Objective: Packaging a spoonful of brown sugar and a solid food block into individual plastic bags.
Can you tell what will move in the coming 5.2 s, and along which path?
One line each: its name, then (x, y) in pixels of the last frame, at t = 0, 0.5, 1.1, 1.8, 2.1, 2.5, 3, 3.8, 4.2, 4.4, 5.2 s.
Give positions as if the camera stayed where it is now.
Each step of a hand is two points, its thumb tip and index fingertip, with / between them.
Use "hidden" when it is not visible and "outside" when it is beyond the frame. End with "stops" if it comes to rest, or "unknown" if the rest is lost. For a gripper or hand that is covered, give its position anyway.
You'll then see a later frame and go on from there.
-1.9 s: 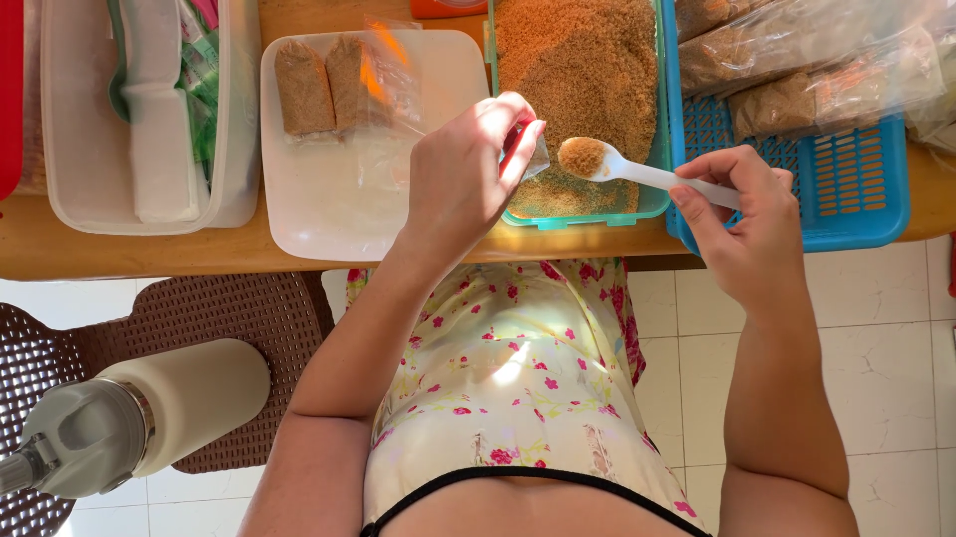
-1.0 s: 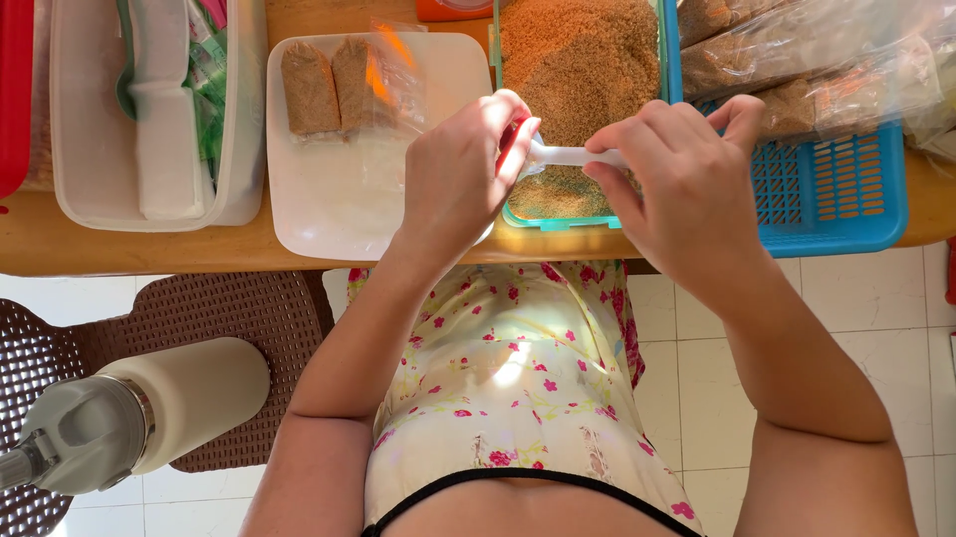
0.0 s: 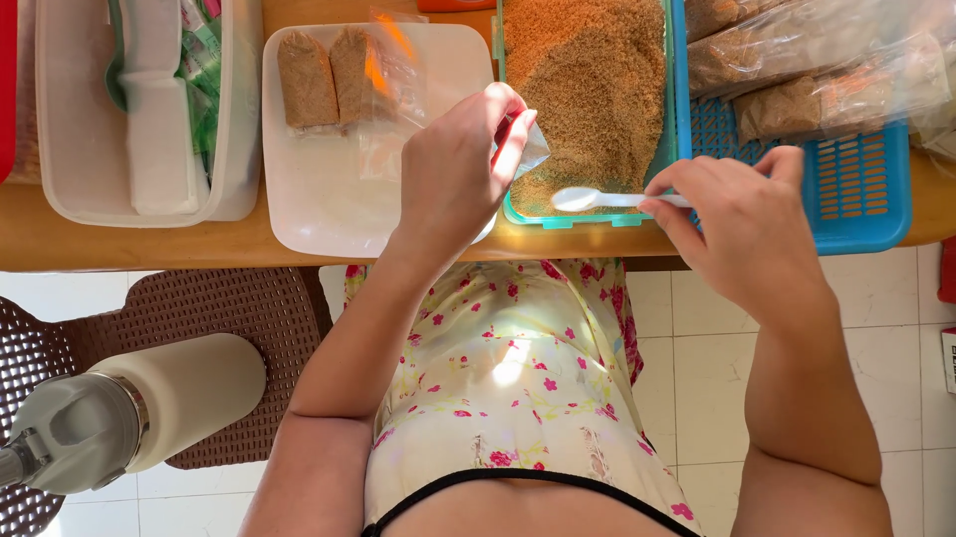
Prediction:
white plastic spoon: (620, 200) (587, 172) (582, 170) (683, 183) (682, 182) (668, 179) (620, 170) (550, 153) (643, 160) (673, 189) (585, 171)
left hand: (526, 117)/(514, 126) (522, 116)/(509, 126) (522, 116)/(509, 123) (528, 119)/(514, 125) (531, 121)/(517, 126) (533, 124)/(521, 129) (538, 122)/(524, 126) (506, 112)/(494, 123) (518, 119)/(507, 129) stops
right hand: (646, 198)/(657, 205) (609, 168)/(613, 179) (590, 173)/(598, 173) (716, 198)/(721, 194) (713, 196)/(721, 193) (702, 197)/(708, 191) (653, 184)/(661, 182) (580, 131)/(603, 195) (685, 160)/(693, 172) (695, 189)/(708, 197) (606, 170)/(610, 170)

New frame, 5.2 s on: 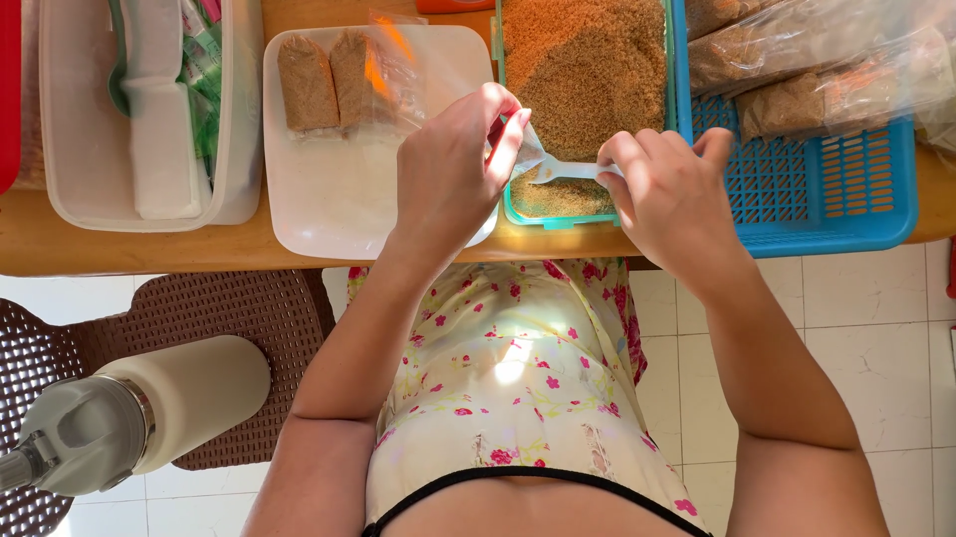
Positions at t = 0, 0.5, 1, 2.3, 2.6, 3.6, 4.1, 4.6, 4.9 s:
white plastic spoon: (586, 170) (581, 167) (665, 179) (673, 177) (640, 168) (534, 154) (628, 155) (616, 192) (579, 186)
small clear plastic bag with brown sugar: (521, 148) (522, 146) (522, 147) (524, 149) (526, 150) (503, 142) (514, 144) stops
left hand: (520, 117)/(508, 125) (519, 115)/(505, 123) (521, 115)/(509, 123) (526, 119)/(513, 123) (530, 121)/(518, 128) (496, 112)/(489, 123) (503, 115)/(497, 126) stops
right hand: (606, 169)/(610, 169) (606, 171)/(609, 172) (705, 183)/(710, 192) (709, 187)/(712, 190) (662, 186)/(684, 178) (599, 130)/(595, 200) (656, 158)/(677, 166) (632, 194)/(647, 194) (593, 192)/(609, 182)

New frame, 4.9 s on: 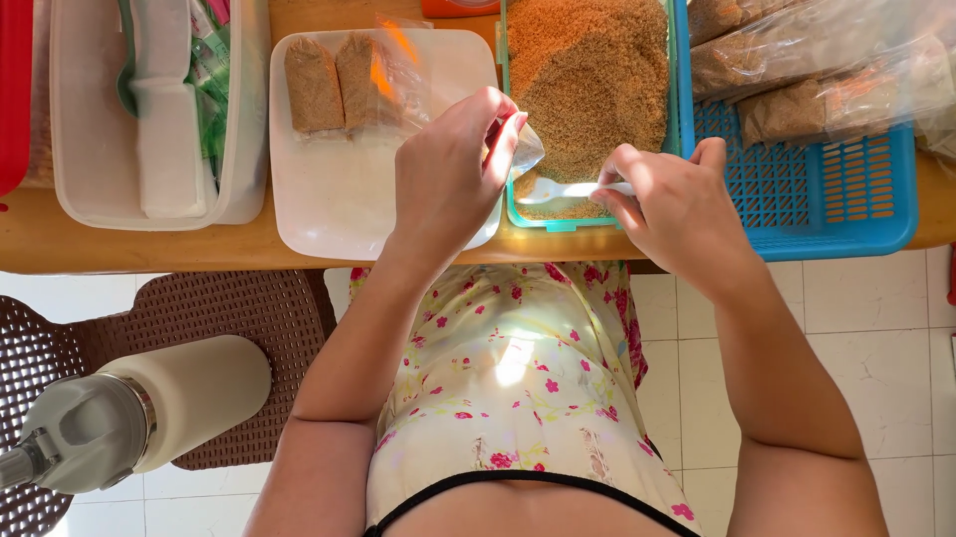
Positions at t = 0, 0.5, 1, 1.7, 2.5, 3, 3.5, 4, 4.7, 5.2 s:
white plastic spoon: (583, 189) (577, 169) (655, 177) (681, 183) (619, 170) (546, 163) (622, 158) (655, 185) (650, 205) (650, 205)
small clear plastic bag with brown sugar: (521, 149) (521, 150) (522, 150) (525, 152) (520, 155) (518, 152) (514, 149) (481, 101) (601, 167) (514, 205)
left hand: (515, 121)/(503, 134) (516, 120)/(503, 130) (520, 120)/(506, 130) (525, 123)/(512, 130) (531, 125)/(522, 136) (518, 125)/(506, 137) (508, 121)/(499, 133) (449, 48)/(452, 63) (437, 104)/(412, 63) (521, 195)/(534, 194)
right hand: (597, 195)/(612, 186) (590, 176)/(608, 177) (676, 194)/(693, 188) (707, 200)/(717, 196) (649, 178)/(657, 183) (564, 134)/(584, 178) (638, 154)/(651, 168) (673, 187)/(682, 185) (496, 243)/(530, 162) (477, 270)/(471, 265)

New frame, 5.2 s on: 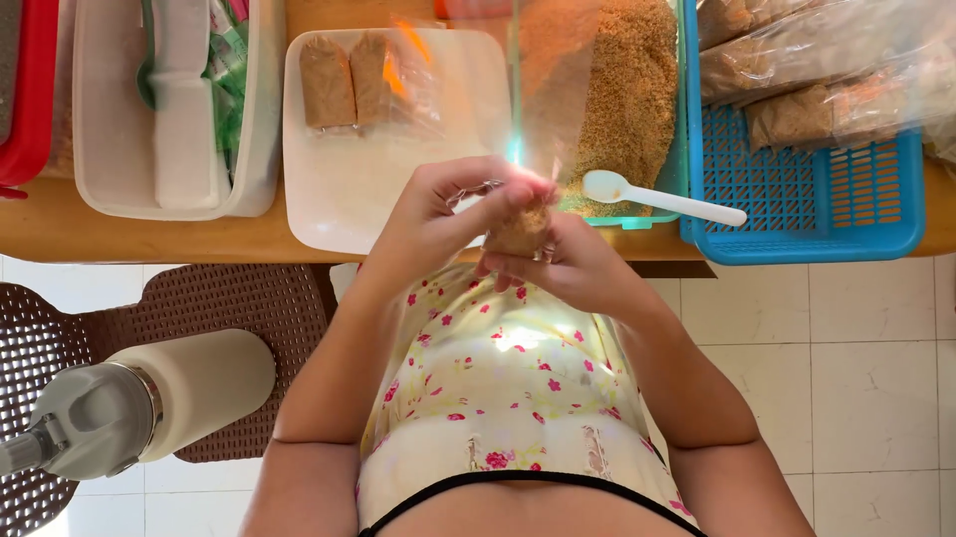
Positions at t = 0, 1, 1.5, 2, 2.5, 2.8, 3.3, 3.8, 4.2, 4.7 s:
small clear plastic bag with brown sugar: (526, 201) (517, 211) (526, 218) (522, 225) (518, 225) (512, 225) (518, 189) (522, 183) (515, 181) (519, 193)
left hand: (534, 189)/(547, 190) (514, 170)/(562, 152) (541, 204)/(563, 148) (551, 205)/(587, 172) (549, 197)/(585, 176) (540, 190)/(585, 183) (507, 173)/(561, 171) (499, 154)/(560, 139) (483, 140)/(547, 129) (489, 156)/(552, 139)
right hand: (487, 266)/(482, 261) (494, 267)/(485, 240) (516, 242)/(505, 243) (543, 221)/(520, 229) (535, 227)/(516, 206) (527, 248)/(503, 234) (517, 242)/(504, 230) (503, 266)/(500, 266) (510, 262)/(485, 267) (528, 257)/(504, 229)

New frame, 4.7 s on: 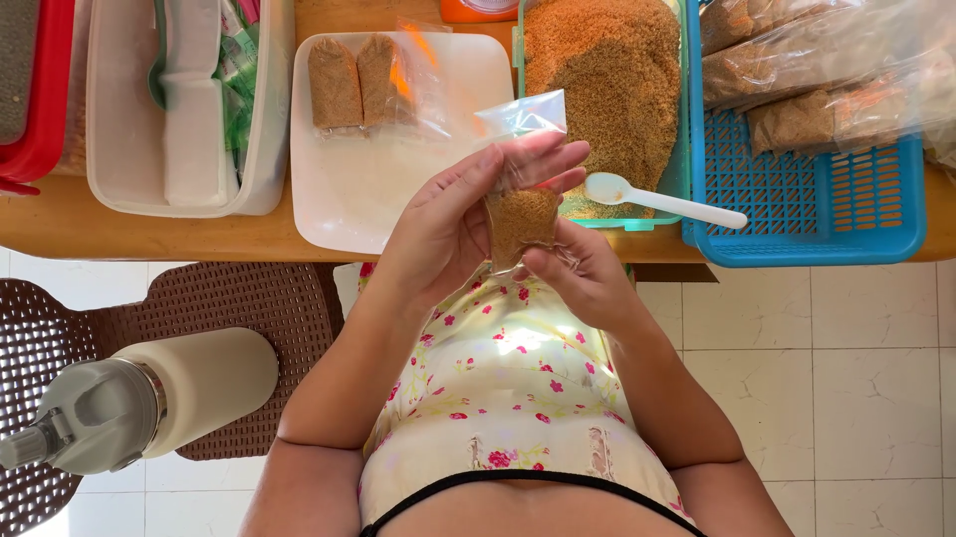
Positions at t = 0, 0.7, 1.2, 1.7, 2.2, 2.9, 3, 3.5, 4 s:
small clear plastic bag with brown sugar: (524, 191) (528, 194) (533, 207) (506, 193) (512, 198) (529, 211) (538, 203) (541, 196) (527, 207)
left hand: (496, 154)/(558, 137) (504, 161)/(569, 140) (531, 179)/(582, 188) (491, 148)/(543, 133) (491, 161)/(554, 133) (511, 166)/(568, 142) (499, 190)/(551, 164) (519, 256)/(528, 250) (554, 250)/(582, 241)
right hand: (532, 256)/(508, 227) (508, 258)/(501, 268) (494, 276)/(486, 281) (496, 282)/(469, 275) (510, 253)/(482, 263) (507, 255)/(488, 251) (511, 247)/(502, 249) (543, 165)/(520, 162) (535, 166)/(491, 142)

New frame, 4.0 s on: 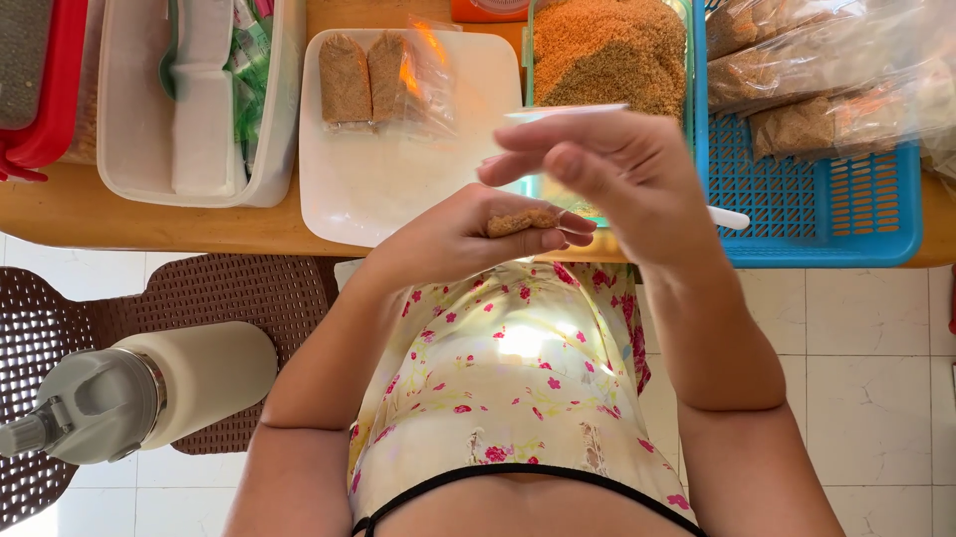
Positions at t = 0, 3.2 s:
small clear plastic bag with brown sugar: (538, 201) (577, 133)
left hand: (562, 245)/(588, 238) (423, 23)/(407, 57)
right hand: (549, 159)/(505, 136) (570, 141)/(590, 158)

